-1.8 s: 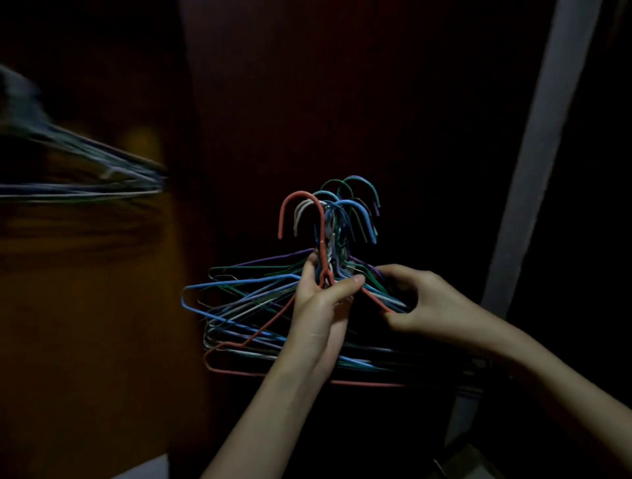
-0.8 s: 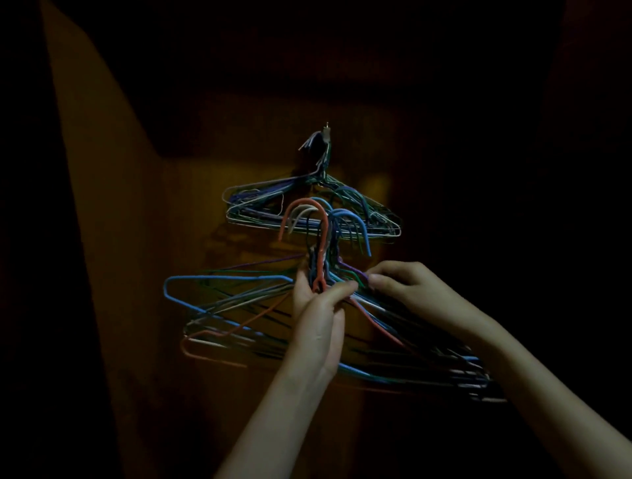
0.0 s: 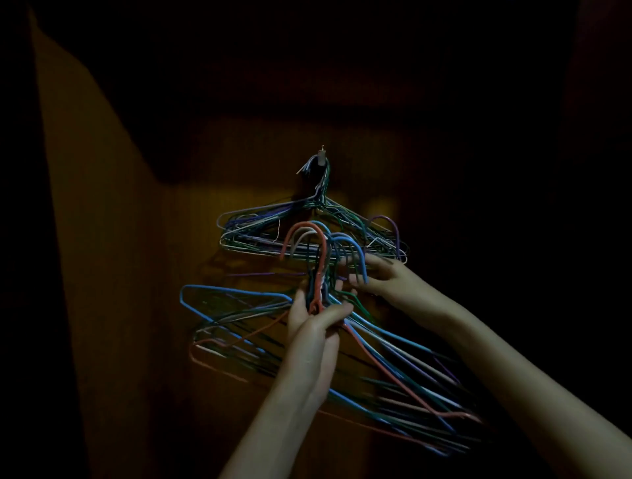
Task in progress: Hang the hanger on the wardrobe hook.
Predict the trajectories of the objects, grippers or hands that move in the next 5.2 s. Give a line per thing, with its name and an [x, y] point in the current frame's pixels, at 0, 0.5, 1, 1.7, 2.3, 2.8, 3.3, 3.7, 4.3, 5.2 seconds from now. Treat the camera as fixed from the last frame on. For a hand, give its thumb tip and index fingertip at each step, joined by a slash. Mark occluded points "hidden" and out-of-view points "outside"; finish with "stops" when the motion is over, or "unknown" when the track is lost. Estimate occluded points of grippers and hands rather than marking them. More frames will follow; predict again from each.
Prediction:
bunch of colorful wire hangers: [324, 329] [299, 372] [262, 419] [263, 376] [290, 305] [282, 275] [276, 270] [273, 270] [278, 280] [285, 318]
purple wire hanger: [355, 301] [360, 336] [345, 370] [339, 356] [351, 246] [326, 221] [325, 223] [323, 226] [319, 229] [319, 229]
green wire hanger: hidden hidden hidden hidden hidden hidden hidden hidden [295, 277] [333, 287]
left hand: [350, 307]/[313, 279] [330, 343]/[293, 301] [302, 389]/[267, 332] [288, 347]/[259, 307] [307, 288]/[274, 260] [297, 258]/[272, 228] [290, 255]/[266, 224] [287, 254]/[260, 224] [295, 267]/[275, 230] [306, 299]/[287, 257]
right hand: [344, 277]/[336, 263] [348, 307]/[339, 305] [333, 328]/[334, 336] [368, 369]/[371, 360] [393, 245]/[391, 245] [360, 207]/[358, 206] [355, 219]/[352, 219] [353, 217]/[354, 213] [303, 258]/[299, 262] [340, 255]/[331, 251]

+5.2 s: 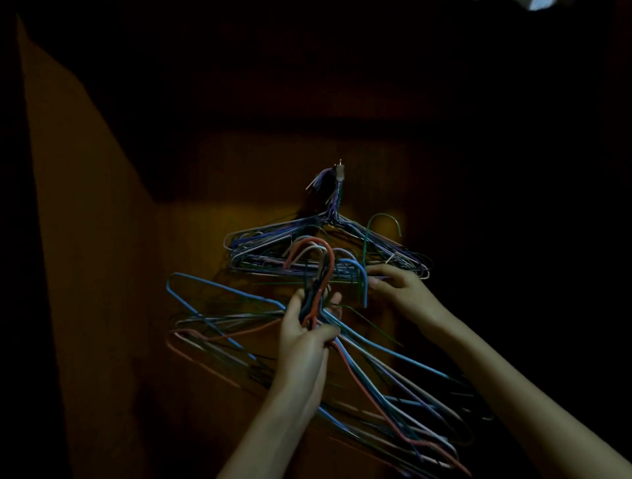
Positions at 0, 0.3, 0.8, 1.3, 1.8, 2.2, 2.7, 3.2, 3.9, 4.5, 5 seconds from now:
bunch of colorful wire hangers: [316, 351] [312, 387] [278, 445] [255, 472] [265, 452] [294, 431] [309, 364] [299, 309] [293, 292] [301, 303] [302, 334]
green wire hanger: [360, 311] [354, 321] [353, 378] [341, 405] [339, 396] [347, 402] [349, 340] [359, 242] [339, 245] stops
left hand: [339, 329]/[311, 281] [337, 367]/[308, 315] [305, 424]/[279, 359] [285, 444]/[252, 370] [298, 424]/[264, 358] [319, 405]/[291, 346] [328, 345]/[291, 297] [315, 293]/[287, 254] [310, 275]/[279, 240] [316, 287]/[285, 252] [322, 319]/[295, 274]
right hand: [366, 276]/[356, 272] [358, 279]/[350, 261] [339, 333]/[339, 333] [329, 368]/[338, 365] [316, 352]/[319, 358] [359, 381]/[364, 373] [404, 334]/[404, 333] [397, 232]/[396, 232] [373, 237]/[372, 238] [339, 262]/[336, 258] [325, 287]/[319, 291]

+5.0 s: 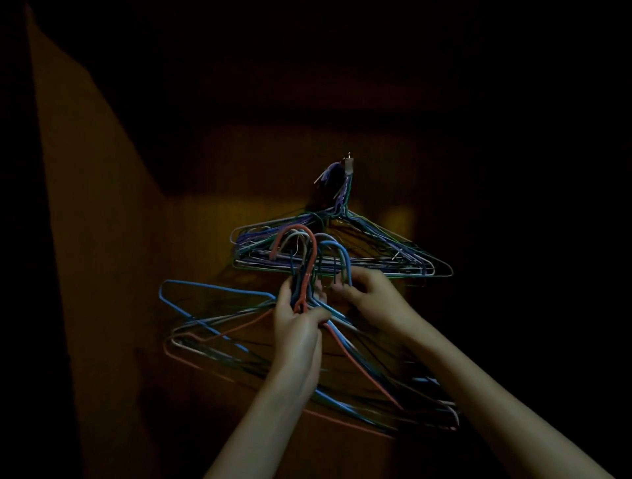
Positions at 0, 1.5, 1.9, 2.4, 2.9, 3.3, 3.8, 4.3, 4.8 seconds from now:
bunch of colorful wire hangers: [308, 330] [303, 292] [307, 298] [307, 309] [308, 319] [292, 322] [283, 300] [288, 291] [301, 300]
green wire hanger: [326, 318] [350, 240] [350, 244] [348, 246] [348, 246] [348, 246] hidden hidden hidden
light blue hanger: hidden hidden hidden hidden [321, 317] [349, 282] [356, 232] [348, 242] [344, 244]
left hand: [328, 316]/[301, 270] [318, 274]/[306, 237] [323, 280]/[310, 241] [324, 284]/[303, 250] [325, 296]/[301, 259] [311, 293]/[290, 260] [300, 272]/[283, 236] [304, 265]/[286, 232] [310, 265]/[295, 243]
right hand: [332, 283]/[326, 287] [373, 221]/[365, 219] [376, 225]/[370, 214] [338, 274]/[334, 268] [341, 296]/[338, 304] [376, 263]/[372, 265] [375, 215]/[376, 212] [373, 224]/[368, 223] [345, 257]/[340, 253]

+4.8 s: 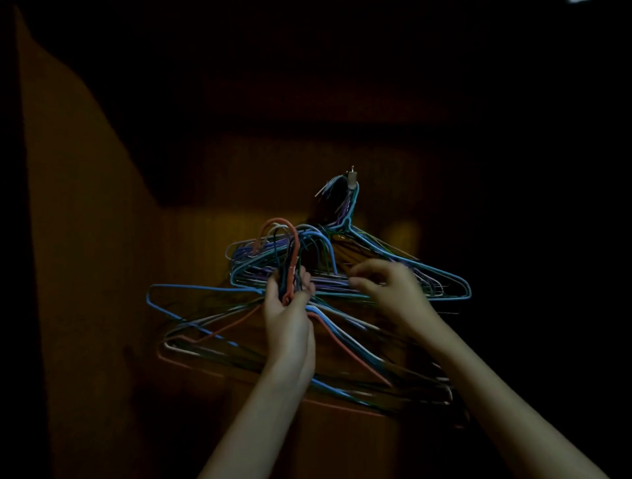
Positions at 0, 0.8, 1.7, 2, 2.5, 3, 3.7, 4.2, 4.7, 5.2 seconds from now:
bunch of colorful wire hangers: [298, 324] [304, 354] [270, 464] [280, 451] [305, 384] [299, 335] [296, 327] [307, 342] [309, 359] [310, 383]
thin dark green wire hanger: hidden [354, 317] [358, 419] [360, 400] [349, 354] [368, 261] [351, 265] [350, 269] stops
lavender hanger: hidden hidden hidden hidden hidden hidden hidden [319, 340] [334, 331] [356, 362]
left hand: [309, 286]/[293, 261] [318, 315]/[296, 290] [285, 416]/[271, 369] [301, 409]/[289, 362] [317, 344]/[295, 314] [310, 298]/[304, 275] [307, 285]/[305, 266] [319, 298]/[314, 276] [318, 319]/[299, 289] [322, 343]/[308, 307]
right hand: [347, 277]/[342, 272] [359, 296]/[360, 300] [346, 388]/[346, 384] [347, 338]/[343, 350] [379, 340]/[382, 333] [404, 236]/[401, 232] [384, 241]/[386, 238] [336, 317]/[331, 313] [362, 304]/[352, 306] [357, 315]/[341, 298]

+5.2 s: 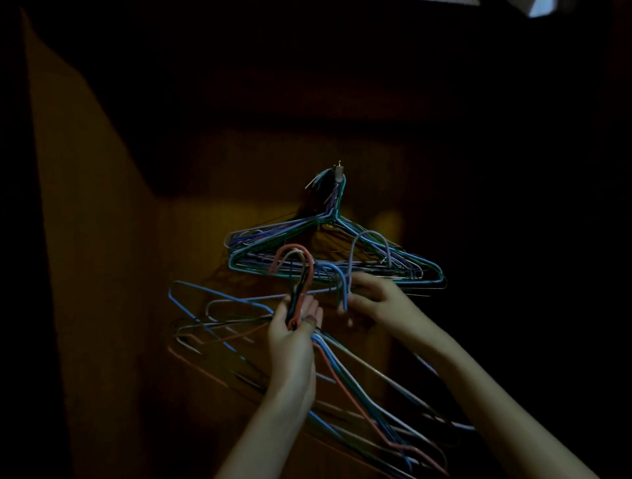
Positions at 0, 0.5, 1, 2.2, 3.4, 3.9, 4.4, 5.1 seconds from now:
bunch of colorful wire hangers: [302, 353] [274, 405] [282, 411] [312, 323] [297, 309] [314, 327] [303, 338] [307, 377]
lavender hanger: [342, 334] [356, 377] [349, 382] [347, 279] [343, 254] [338, 252] stops
thin dark wire hanger: hidden hidden hidden hidden hidden [328, 325] [351, 303] [360, 354]
pale pink hanger: hidden hidden hidden hidden hidden hidden [314, 345] [317, 385]
left hand: [312, 318]/[300, 288] [286, 359]/[280, 323] [298, 364]/[297, 332] [319, 288]/[304, 265] [305, 281]/[284, 251] [322, 295]/[302, 262] [313, 297]/[292, 273] [321, 333]/[303, 306]
right hand: [343, 294]/[329, 280] [352, 334]/[344, 323] [342, 342]/[342, 333] [383, 260]/[382, 260] [366, 252]/[367, 244] [337, 305]/[334, 302] [383, 275]/[378, 279] [375, 310]/[379, 325]

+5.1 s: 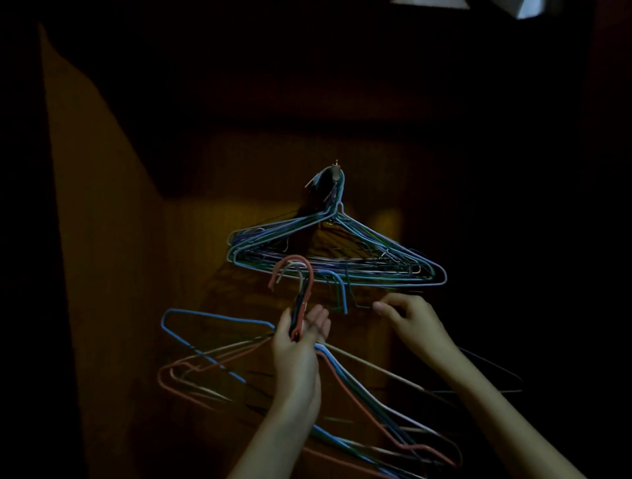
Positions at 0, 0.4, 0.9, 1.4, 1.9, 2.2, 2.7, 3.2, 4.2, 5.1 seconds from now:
bunch of colorful wire hangers: [304, 365] [322, 381] [294, 418] [274, 422] [301, 393] [310, 359] [307, 315] [300, 304] [298, 320] [288, 310]
thin dark wire hanger: [355, 344] [363, 364] [378, 396] [350, 399] [343, 369] [342, 348] [352, 266] [342, 250] [341, 254] hidden
pale pink hanger: [314, 372] [334, 391] [311, 431] [286, 436] [309, 402] [319, 370] [318, 320] [311, 309] [308, 322] [349, 241]
left hand: [318, 324]/[301, 299] [335, 349]/[323, 317] [303, 381]/[295, 340] [283, 386]/[272, 344] [311, 358]/[303, 323] [317, 329]/[302, 299] [313, 288]/[299, 262] [307, 276]/[294, 251] [301, 284]/[288, 263] [285, 263]/[280, 246]
right hand: [370, 303]/[373, 316] [376, 322]/[377, 334] [368, 349]/[362, 354] [340, 370]/[344, 369] [325, 327]/[324, 324] [355, 328]/[362, 318] [375, 243]/[373, 242] [361, 224]/[361, 227] [322, 303]/[320, 306] [390, 224]/[373, 215]

